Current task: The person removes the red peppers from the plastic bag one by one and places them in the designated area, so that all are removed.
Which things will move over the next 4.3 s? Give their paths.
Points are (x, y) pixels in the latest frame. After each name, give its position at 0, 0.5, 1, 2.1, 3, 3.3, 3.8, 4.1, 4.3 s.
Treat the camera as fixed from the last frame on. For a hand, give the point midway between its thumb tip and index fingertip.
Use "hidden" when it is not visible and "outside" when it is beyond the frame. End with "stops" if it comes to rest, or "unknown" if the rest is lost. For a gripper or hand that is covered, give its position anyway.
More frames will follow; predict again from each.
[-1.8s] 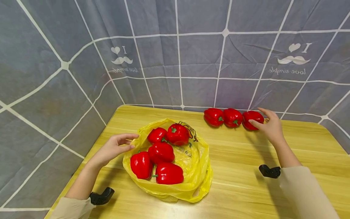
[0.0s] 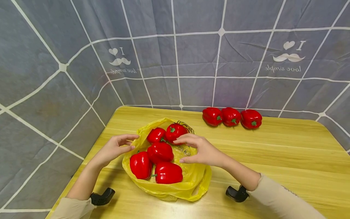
red bell pepper: (168, 173) (168, 173) (168, 173) (168, 173) (174, 170) (175, 167) (178, 160) (181, 157) (182, 153)
right hand: (175, 153) (167, 168) (168, 173) (166, 174) (172, 170) (174, 166) (179, 159) (181, 155) (184, 152)

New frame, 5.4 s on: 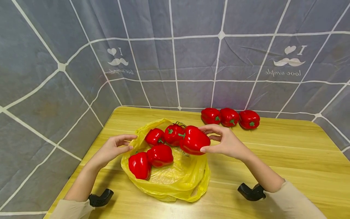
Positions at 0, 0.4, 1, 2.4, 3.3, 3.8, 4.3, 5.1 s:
red bell pepper: (195, 141) (208, 132) (223, 135) (217, 134) stops
right hand: (198, 139) (212, 131) (225, 133) (217, 132) (220, 131) (218, 127) (200, 127) (166, 140)

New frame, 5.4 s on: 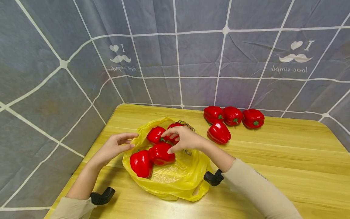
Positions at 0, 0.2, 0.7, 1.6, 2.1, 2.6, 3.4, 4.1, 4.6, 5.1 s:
red bell pepper: (162, 154) (162, 154) (162, 154) (161, 154) (162, 155) (165, 157) (172, 152) (203, 139) (225, 139) (241, 140)
right hand: (163, 145) (162, 148) (162, 152) (162, 154) (163, 155) (164, 157) (171, 151) (203, 138) (226, 137) (242, 137)

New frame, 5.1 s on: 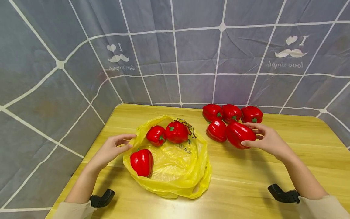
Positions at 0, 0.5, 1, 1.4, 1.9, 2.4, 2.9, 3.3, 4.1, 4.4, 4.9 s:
right hand: (241, 133) (246, 134) (240, 131) (238, 128) (239, 127) (241, 122) (230, 120) (209, 122) (168, 137) (158, 145) (149, 152)

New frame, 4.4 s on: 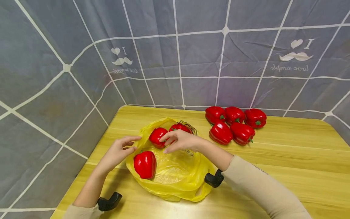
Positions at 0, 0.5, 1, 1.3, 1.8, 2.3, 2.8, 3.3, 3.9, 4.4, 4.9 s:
red bell pepper: (145, 165) (145, 165) (145, 165) (145, 165) (144, 165) (145, 166) (146, 166) (150, 160) (154, 154) (162, 141) (175, 135)
right hand: (160, 148) (152, 154) (147, 156) (145, 157) (143, 159) (143, 160) (145, 158) (150, 151) (157, 144) (166, 133) (179, 126)

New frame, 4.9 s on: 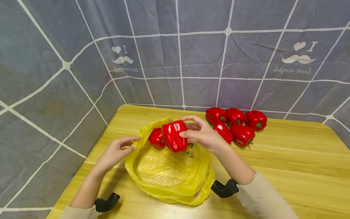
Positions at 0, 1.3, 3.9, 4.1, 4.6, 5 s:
red bell pepper: (175, 136) (214, 127) (267, 141) (266, 141) stops
right hand: (179, 127) (220, 118) (275, 136) unknown

